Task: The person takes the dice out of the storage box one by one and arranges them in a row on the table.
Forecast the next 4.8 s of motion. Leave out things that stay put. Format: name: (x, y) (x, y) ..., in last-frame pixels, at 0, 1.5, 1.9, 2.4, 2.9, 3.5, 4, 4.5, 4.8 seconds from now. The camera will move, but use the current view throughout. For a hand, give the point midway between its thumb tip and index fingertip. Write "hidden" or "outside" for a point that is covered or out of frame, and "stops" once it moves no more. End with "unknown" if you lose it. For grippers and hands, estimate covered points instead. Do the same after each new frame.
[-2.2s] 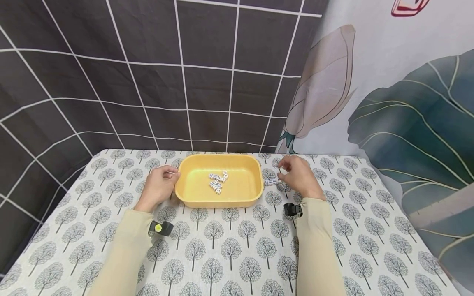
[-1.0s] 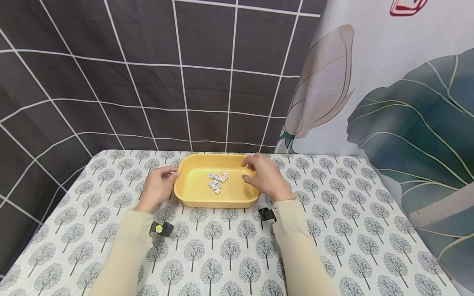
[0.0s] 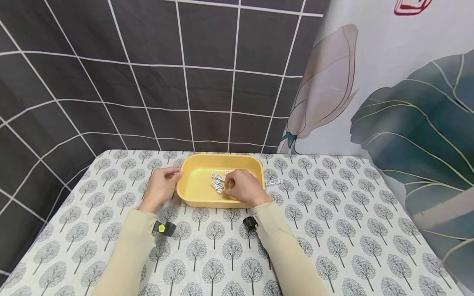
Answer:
small white die: (220, 191) (225, 185) (232, 180) (240, 175) (252, 171) (268, 169) (283, 171) (286, 178) (286, 180)
right hand: (225, 194) (228, 188) (234, 184) (243, 178) (256, 175) (272, 173) (286, 174) (290, 181) (290, 182)

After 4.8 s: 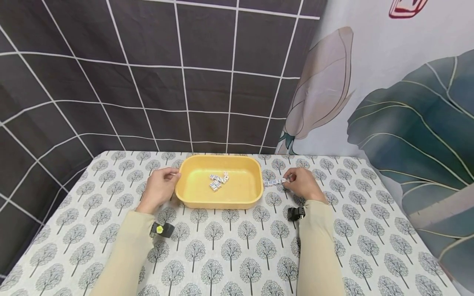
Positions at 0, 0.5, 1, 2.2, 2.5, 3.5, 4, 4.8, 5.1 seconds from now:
small white die: (226, 173) (226, 173) (226, 173) (226, 173) (226, 173) (226, 173) (226, 173) (232, 181) (232, 181)
right hand: (288, 183) (286, 182) (286, 183) (275, 169) (263, 168) (235, 172) (232, 175) (237, 182) (238, 184)

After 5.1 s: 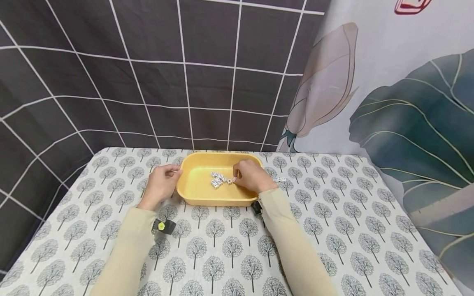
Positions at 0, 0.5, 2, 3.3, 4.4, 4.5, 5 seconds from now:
small white die: (234, 178) (240, 174) (274, 163) (289, 178) stops
right hand: (239, 181) (242, 178) (280, 167) (293, 182) (291, 169) (289, 167) (271, 160)

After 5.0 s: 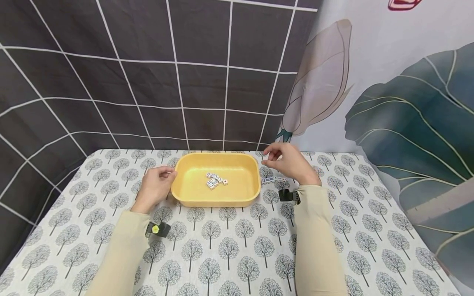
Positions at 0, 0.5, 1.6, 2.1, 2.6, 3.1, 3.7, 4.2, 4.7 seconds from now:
white die showing one red pip: (225, 182) (225, 182) hidden (225, 181) (225, 180) (227, 177) (234, 172) (244, 169) (261, 165)
right hand: (266, 160) (249, 160) (226, 179) (229, 184) (228, 184) (230, 182) (238, 176) (248, 173) (264, 169)

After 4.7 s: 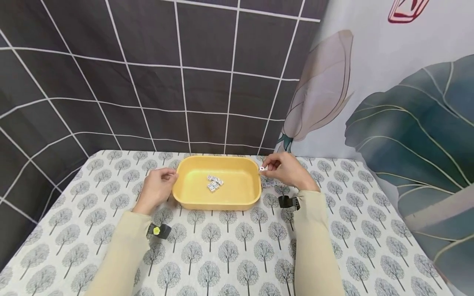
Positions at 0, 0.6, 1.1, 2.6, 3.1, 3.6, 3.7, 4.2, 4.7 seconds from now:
white die showing one red pip: (262, 169) (274, 168) (283, 170) (288, 182) stops
right hand: (266, 173) (279, 172) (288, 174) (293, 186) (295, 183) (288, 175) (285, 174) (272, 171) (260, 170)

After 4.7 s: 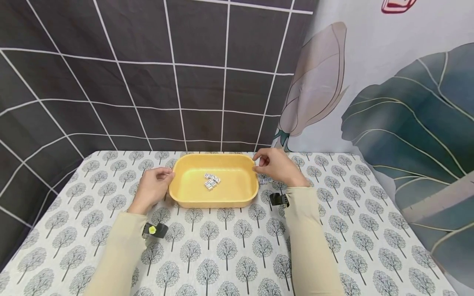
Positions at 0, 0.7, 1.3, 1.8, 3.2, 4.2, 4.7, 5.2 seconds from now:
small white die: (218, 180) (218, 180) (218, 180) (218, 180) (220, 182) (232, 170) (240, 166) (250, 163)
right hand: (257, 166) (234, 171) (224, 177) (222, 182) (222, 186) (235, 174) (243, 170) (253, 166)

